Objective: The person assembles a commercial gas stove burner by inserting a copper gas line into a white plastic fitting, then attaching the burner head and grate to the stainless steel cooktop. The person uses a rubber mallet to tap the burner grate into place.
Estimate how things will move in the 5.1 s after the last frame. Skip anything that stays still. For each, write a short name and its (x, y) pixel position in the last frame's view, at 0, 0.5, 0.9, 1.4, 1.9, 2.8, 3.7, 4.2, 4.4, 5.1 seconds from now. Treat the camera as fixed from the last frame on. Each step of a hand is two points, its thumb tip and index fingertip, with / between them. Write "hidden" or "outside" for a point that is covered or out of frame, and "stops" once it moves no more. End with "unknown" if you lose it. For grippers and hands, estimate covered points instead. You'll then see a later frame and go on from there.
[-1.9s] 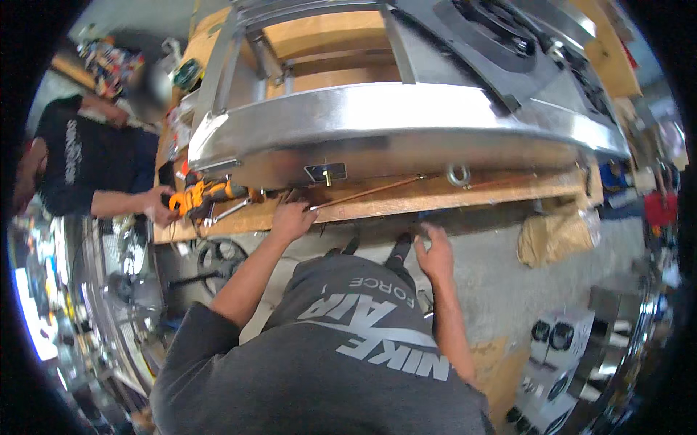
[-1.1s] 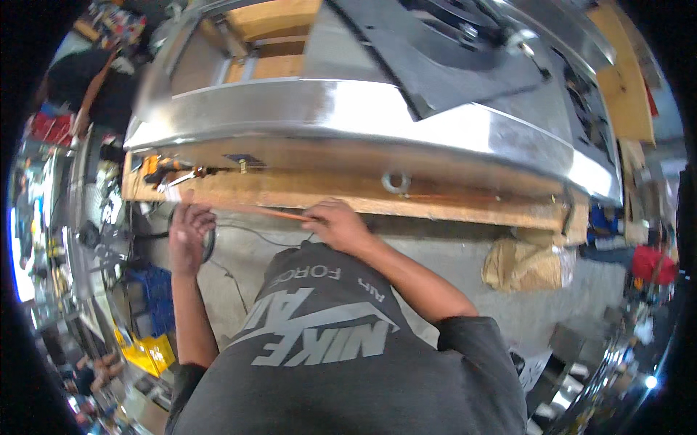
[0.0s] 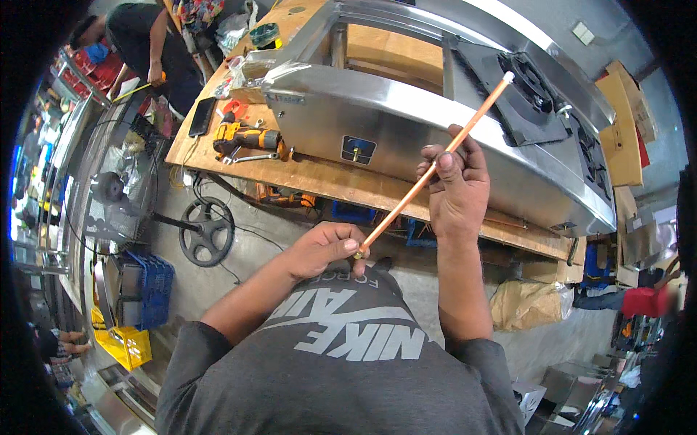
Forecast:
copper tube with brass nuts: (433, 169) (424, 172) (387, 220) (311, 220) (347, 195) (406, 208) (388, 205) (416, 217) (428, 219) (411, 196)
roll of white thread seal tape: (460, 201) (460, 201) (460, 201) (460, 201) (460, 201) (448, 212) (444, 204) (456, 188) (456, 189) (441, 192)
left hand: (353, 242)/(361, 254) (359, 219)/(374, 236) (312, 244)/(313, 235) (212, 141)/(232, 137) (222, 86)/(243, 74) (406, 210)/(404, 204) (413, 189)/(401, 194) (446, 213)/(430, 183) (444, 211)/(441, 190) (424, 195)/(415, 191)
right hand: (440, 153)/(450, 130) (427, 160)/(438, 140) (462, 186)/(467, 178) (377, 264)/(363, 280) (412, 260)/(405, 276) (448, 232)/(441, 217) (440, 231)/(424, 206) (445, 215)/(437, 187) (444, 220)/(436, 190) (437, 199)/(423, 184)

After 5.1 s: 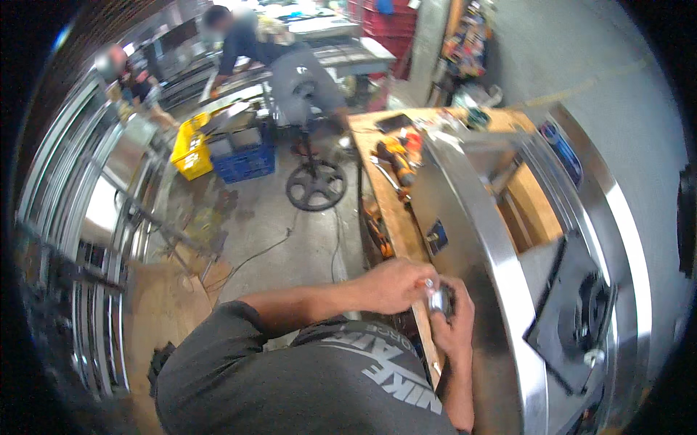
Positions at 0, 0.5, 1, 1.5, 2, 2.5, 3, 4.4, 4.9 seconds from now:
copper tube with brass nuts: (423, 284) (390, 263) (311, 246) (317, 209) (307, 219) (287, 227) (279, 223) (316, 224) (316, 221)
roll of white thread seal tape: (439, 298) (413, 282) (356, 228) (326, 213) (316, 225) (325, 214) (333, 218) (332, 223) (333, 215)
left hand: (430, 292)/(429, 285) (399, 275)/(395, 274) (335, 222)/(346, 216) (312, 216)/(316, 211) (302, 208)/(308, 215) (297, 223)/(304, 223) (308, 219)/(319, 222) (312, 223)/(317, 221) (312, 225)/(319, 219)
right hand: (435, 306)/(438, 288) (402, 279)/(403, 275) (347, 226)/(349, 223) (317, 211)/(321, 208) (304, 227)/(313, 213) (309, 235)/(312, 213) (317, 232)/(325, 219) (315, 234)/(322, 224) (320, 230)/(325, 215)

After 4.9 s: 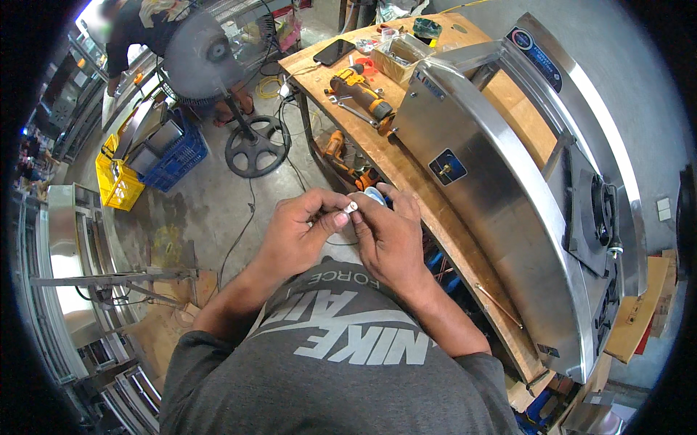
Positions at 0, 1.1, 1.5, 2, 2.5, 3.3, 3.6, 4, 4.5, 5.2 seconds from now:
copper tube with brass nuts: (346, 210) (339, 230) (301, 236) (343, 213) (333, 204) (346, 224) (347, 219) (353, 219) (333, 243) (327, 251)
roll of white thread seal tape: (375, 198) hidden hidden (386, 225) (392, 230) hidden hidden hidden (386, 237) (377, 251)
left hand: (345, 217)/(346, 205) (346, 234)/(347, 222) (350, 225)/(354, 215) (330, 212)/(339, 205) (324, 205)/(331, 206) (341, 229)/(341, 230) (342, 223)/(343, 225) (349, 224)/(353, 229) (304, 197)/(314, 201) (332, 252)/(326, 250)
right hand: (354, 218)/(353, 196) (356, 227)/(355, 212) (361, 220)/(359, 207) (375, 227)/(375, 226) (381, 229)/(381, 225) (376, 228)/(374, 226) (383, 221)/(383, 220) (381, 222)/(380, 223) (380, 232)/(384, 237) (382, 291)/(384, 294)

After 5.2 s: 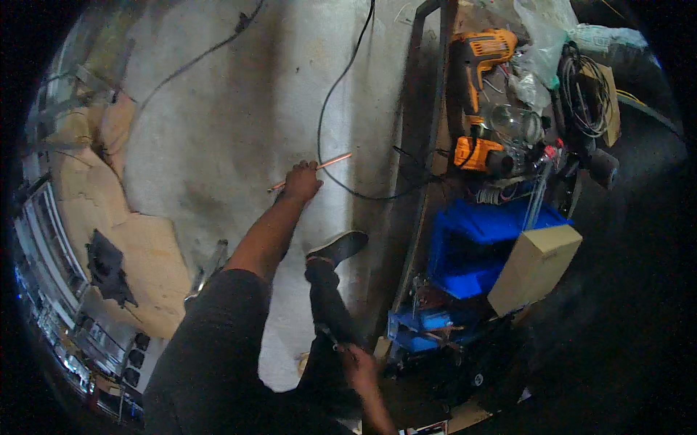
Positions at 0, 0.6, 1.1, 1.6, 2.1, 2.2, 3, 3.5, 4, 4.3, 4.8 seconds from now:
copper tube with brass nuts: (311, 172) (382, 371) outside hidden hidden hidden hidden hidden hidden hidden hidden
roll of white thread seal tape: outside (374, 416) outside hidden hidden hidden hidden hidden hidden hidden hidden
left hand: (318, 180)/(312, 169) (369, 393)/(354, 380) outside unknown
right hand: (342, 349)/(341, 347) (373, 424)/(368, 408) outside unknown

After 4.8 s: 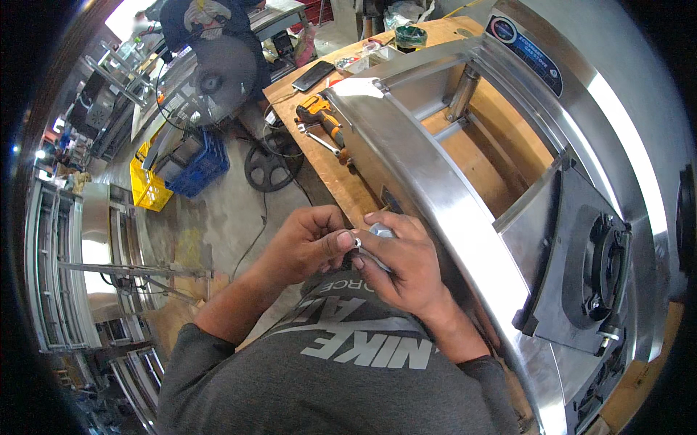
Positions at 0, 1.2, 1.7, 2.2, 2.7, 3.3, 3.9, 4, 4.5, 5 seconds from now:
copper tube with brass nuts: (355, 243) (355, 236) (316, 247) (340, 234) (327, 238) (260, 264) (199, 309) (190, 324) (151, 320) (162, 314)
roll of white thread seal tape: (380, 234) (384, 226) (384, 226) (383, 223) (364, 220) hidden hidden hidden (182, 297) hidden
left hand: (347, 235)/(340, 246) (344, 221)/(350, 234) (350, 248)/(354, 230) (340, 239)/(349, 229) (332, 243)/(338, 236) (317, 229)/(317, 219) (216, 262)/(216, 256) (199, 276)/(203, 268) (154, 323)/(158, 318) (161, 320)/(162, 310)
right hand: (356, 263)/(353, 231) (364, 241)/(363, 223) (361, 249)/(364, 230) (359, 244)/(363, 223) (343, 240)/(341, 220) (333, 223)/(335, 208) (235, 249)/(233, 237) (222, 257)/(221, 246) (181, 305)/(182, 299) (174, 309)/(179, 303)

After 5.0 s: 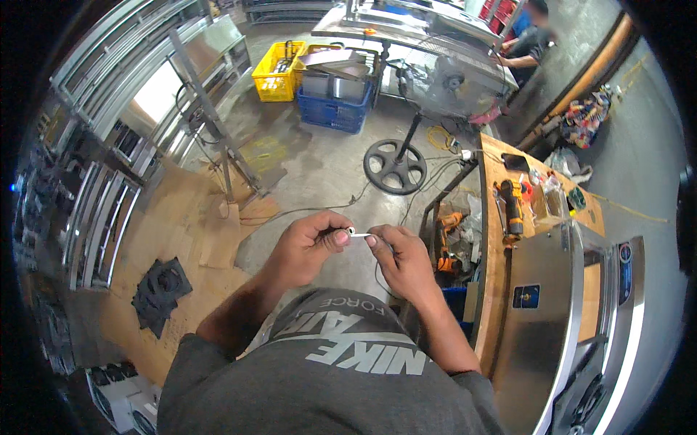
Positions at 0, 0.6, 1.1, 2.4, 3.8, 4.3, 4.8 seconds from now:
copper tube with brass nuts: (350, 231) (364, 231) (373, 234) (377, 242) stops
left hand: (348, 236)/(349, 225) (358, 239)/(364, 228) (369, 243)/(378, 232) (367, 243)/(374, 239) (377, 247)/(379, 242) stops
right hand: (370, 240)/(371, 236) (375, 238)/(377, 238) (380, 244)/(381, 242) (384, 250)/(386, 238) (383, 255)/(388, 232) (383, 259)/(386, 239) (384, 262)/(389, 244)

